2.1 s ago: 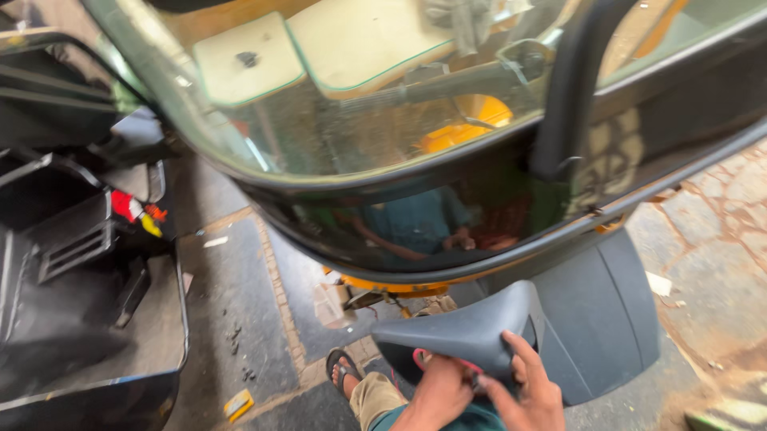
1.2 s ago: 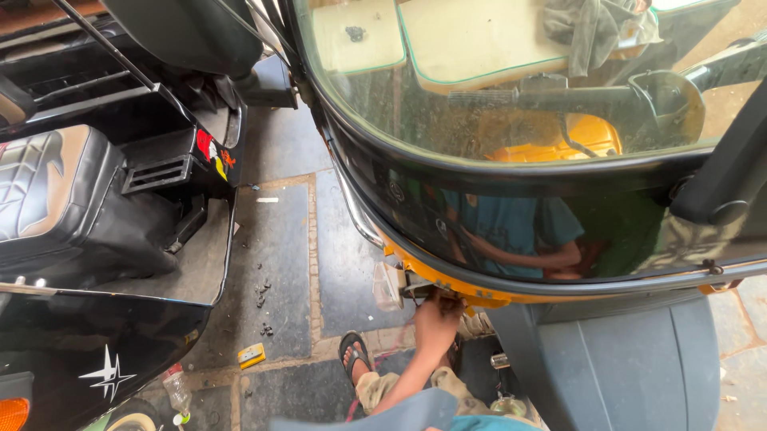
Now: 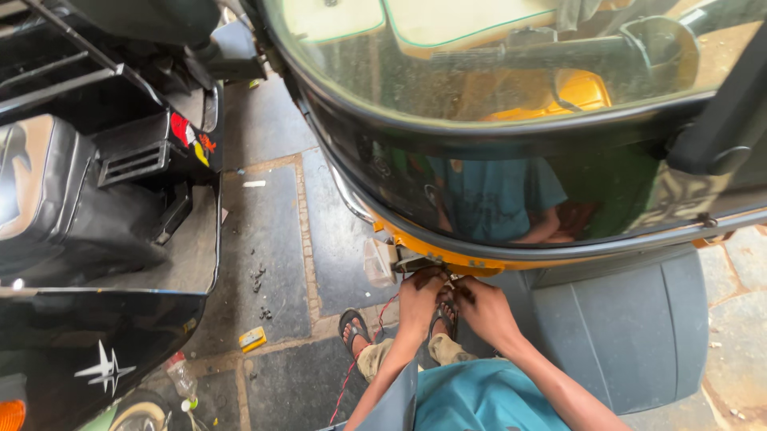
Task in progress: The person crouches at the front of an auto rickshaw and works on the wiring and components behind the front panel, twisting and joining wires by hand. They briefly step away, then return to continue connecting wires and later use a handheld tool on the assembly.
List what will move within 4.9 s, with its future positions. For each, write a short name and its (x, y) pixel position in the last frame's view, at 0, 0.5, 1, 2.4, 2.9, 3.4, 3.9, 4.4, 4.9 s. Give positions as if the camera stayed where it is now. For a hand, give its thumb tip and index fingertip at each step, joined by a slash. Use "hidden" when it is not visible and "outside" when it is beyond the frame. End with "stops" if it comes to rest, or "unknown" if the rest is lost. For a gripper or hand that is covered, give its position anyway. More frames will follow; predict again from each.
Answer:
left hand: (443, 277)/(444, 270) (435, 272)/(433, 273) (440, 286)/(443, 280) (447, 278)/(451, 283) (445, 286)/(450, 288) (442, 287)/(441, 284) (443, 282)/(450, 289) (441, 283)/(447, 289) (444, 283)/(442, 282)
right hand: (453, 296)/(454, 286) (458, 296)/(464, 289) (453, 281)/(455, 270) (463, 278)/(465, 271) (444, 275)/(440, 272) (438, 273)/(436, 275) (460, 276)/(453, 278) (444, 262)/(441, 258) (439, 265)/(435, 260)

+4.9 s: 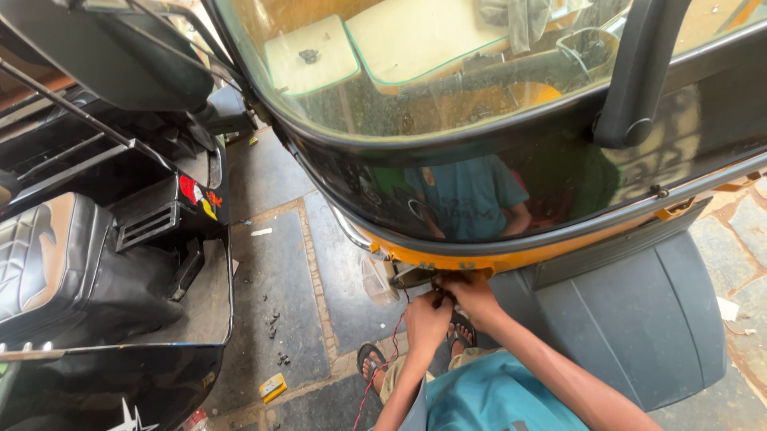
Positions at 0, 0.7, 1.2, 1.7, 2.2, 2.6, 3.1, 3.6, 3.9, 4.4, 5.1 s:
gray plastic headlight cover: (415, 414) (415, 423) (416, 423) (413, 411) (409, 418) (413, 427) (406, 423) (383, 424) (342, 416) (317, 409) (322, 401)
red and black twisted wire: (372, 377) (373, 380) (371, 383) (372, 387) (371, 386) (371, 390) (368, 386) (360, 379) (340, 370) (327, 339) (326, 338)
black lead with yellow connector: (439, 291) (435, 294) (434, 294) (431, 297) (430, 294) (425, 291) (423, 295) (423, 305) (420, 301) stops
left hand: (447, 295)/(445, 296) (438, 298)/(436, 295) (436, 299)/(433, 297) (434, 299)/(434, 297) (434, 297)/(433, 296) (427, 298)/(427, 297) (422, 297)/(421, 299) (431, 304)/(429, 297) (425, 305)/(427, 293) (417, 299)/(425, 293) (423, 308)/(418, 297)
right hand: (440, 279)/(436, 275) (440, 290)/(431, 275) (441, 285)/(435, 280) (475, 317)/(470, 320) (439, 282)/(437, 284) (431, 278)/(428, 279) (445, 284)/(443, 276) (448, 297)/(446, 288) (430, 298)/(424, 292) (436, 291)/(433, 284) (426, 287)/(423, 282)

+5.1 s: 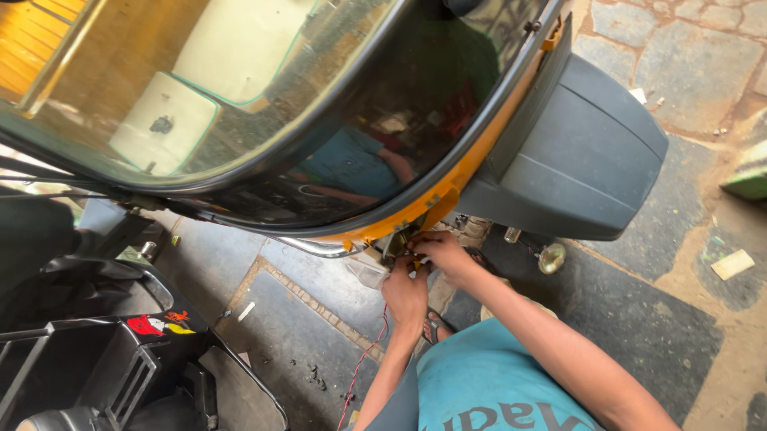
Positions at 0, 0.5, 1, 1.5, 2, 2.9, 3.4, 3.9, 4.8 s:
gray plastic headlight cover: (401, 405) (428, 372) (448, 378) (482, 393) (498, 389) (504, 394) (504, 389) (504, 387) (500, 393)
red and black twisted wire: (366, 353) (376, 340) (385, 358) (415, 369) (424, 369) stops
black lead with yellow connector: (417, 260) (419, 260) (429, 260) (440, 257) (436, 258) (435, 259) (437, 255) (430, 258) (431, 256)
left hand: (425, 265)/(414, 259) (431, 253)/(425, 258) (437, 256)/(429, 250) (442, 262)/(435, 254) (440, 261)/(431, 255) (438, 261)/(428, 257) (441, 259)/(432, 255) (433, 260)/(427, 257) (438, 261)/(422, 249)
right hand: (415, 247)/(409, 244) (422, 239)/(418, 238) (429, 247)/(427, 247) (439, 241)/(432, 239) (437, 244)/(431, 241) (436, 226)/(434, 229) (429, 237)/(424, 237) (425, 239)/(423, 240) (429, 245)/(427, 244)

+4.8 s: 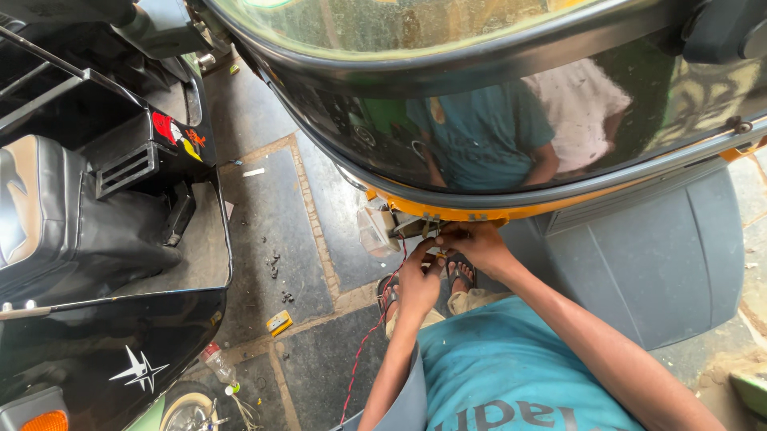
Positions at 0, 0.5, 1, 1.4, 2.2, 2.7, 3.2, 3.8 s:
gray plastic headlight cover: (406, 401) (400, 395) (403, 393) (397, 391) (403, 399) (403, 394) (376, 392) (294, 348)
red and black twisted wire: (364, 340) (367, 337) (365, 336) (365, 333) (361, 336) (352, 322) (351, 315) (332, 282)
black lead with yellow connector: (436, 251) (441, 252) (439, 256) (439, 258) (432, 255) (423, 248) (425, 252) (412, 231)
left hand: (440, 260)/(434, 240) (439, 250)/(440, 247) (431, 250)/(436, 247) (433, 251)/(438, 248) (425, 247)/(431, 246) (422, 246)/(426, 238) (433, 253)/(432, 243) (426, 232)/(422, 230)
right hand: (442, 242)/(441, 238) (442, 239)/(440, 238) (449, 239)/(445, 235) (447, 237)/(445, 233) (445, 241)/(439, 242) (445, 253)/(433, 241) (475, 264)/(468, 256) outside

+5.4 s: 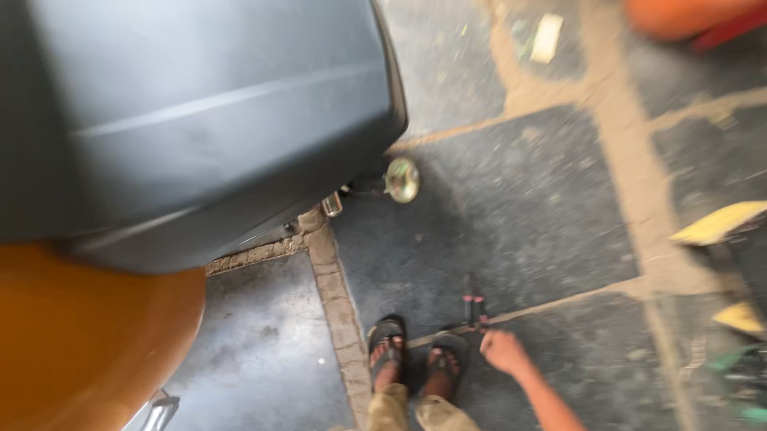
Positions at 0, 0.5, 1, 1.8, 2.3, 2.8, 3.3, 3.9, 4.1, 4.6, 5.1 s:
red and black pliers: (473, 305) (469, 298) (470, 315) (472, 383) (511, 167) (544, 210) (447, 176) (244, 171) (237, 128) (179, 71) (189, 70)
right hand: (478, 340)/(477, 339) (457, 307)/(478, 292) (449, 385)/(455, 363) (457, 418)/(457, 393) (494, 197)/(508, 209) (517, 229)/(519, 227) (456, 193)/(443, 182) (277, 207)/(284, 164) (229, 176)/(260, 153) (188, 126)/(191, 41) (194, 107)/(211, 18)

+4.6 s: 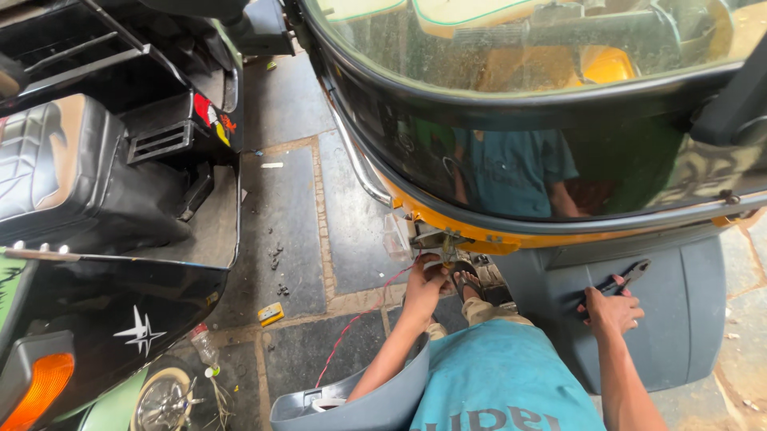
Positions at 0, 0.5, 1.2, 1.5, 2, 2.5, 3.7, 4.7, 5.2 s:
gray plastic headlight cover: (369, 407) (376, 405) (376, 412) (395, 406) (398, 398) (390, 399) (392, 396) (399, 402) (410, 374)
red and black twisted wire: (355, 320) (365, 323) (366, 333) (369, 341) (411, 311) (428, 322) (438, 319) (431, 312) (437, 303)
left hand: (444, 273)/(440, 258) (450, 274)/(452, 266) (462, 312)/(456, 282) (470, 338)/(475, 318) (402, 279)/(405, 271) (422, 309)/(427, 304) (438, 318)/(440, 295) (433, 292)/(429, 292) (432, 280)/(431, 284)
right hand: (585, 285)/(631, 288) (594, 287)/(645, 299) (402, 308)/(389, 300) (407, 311)/(399, 308) (425, 311)/(425, 300) (438, 306)/(438, 295) (445, 305)/(445, 292) (458, 308)/(455, 304) (450, 300)/(449, 293)

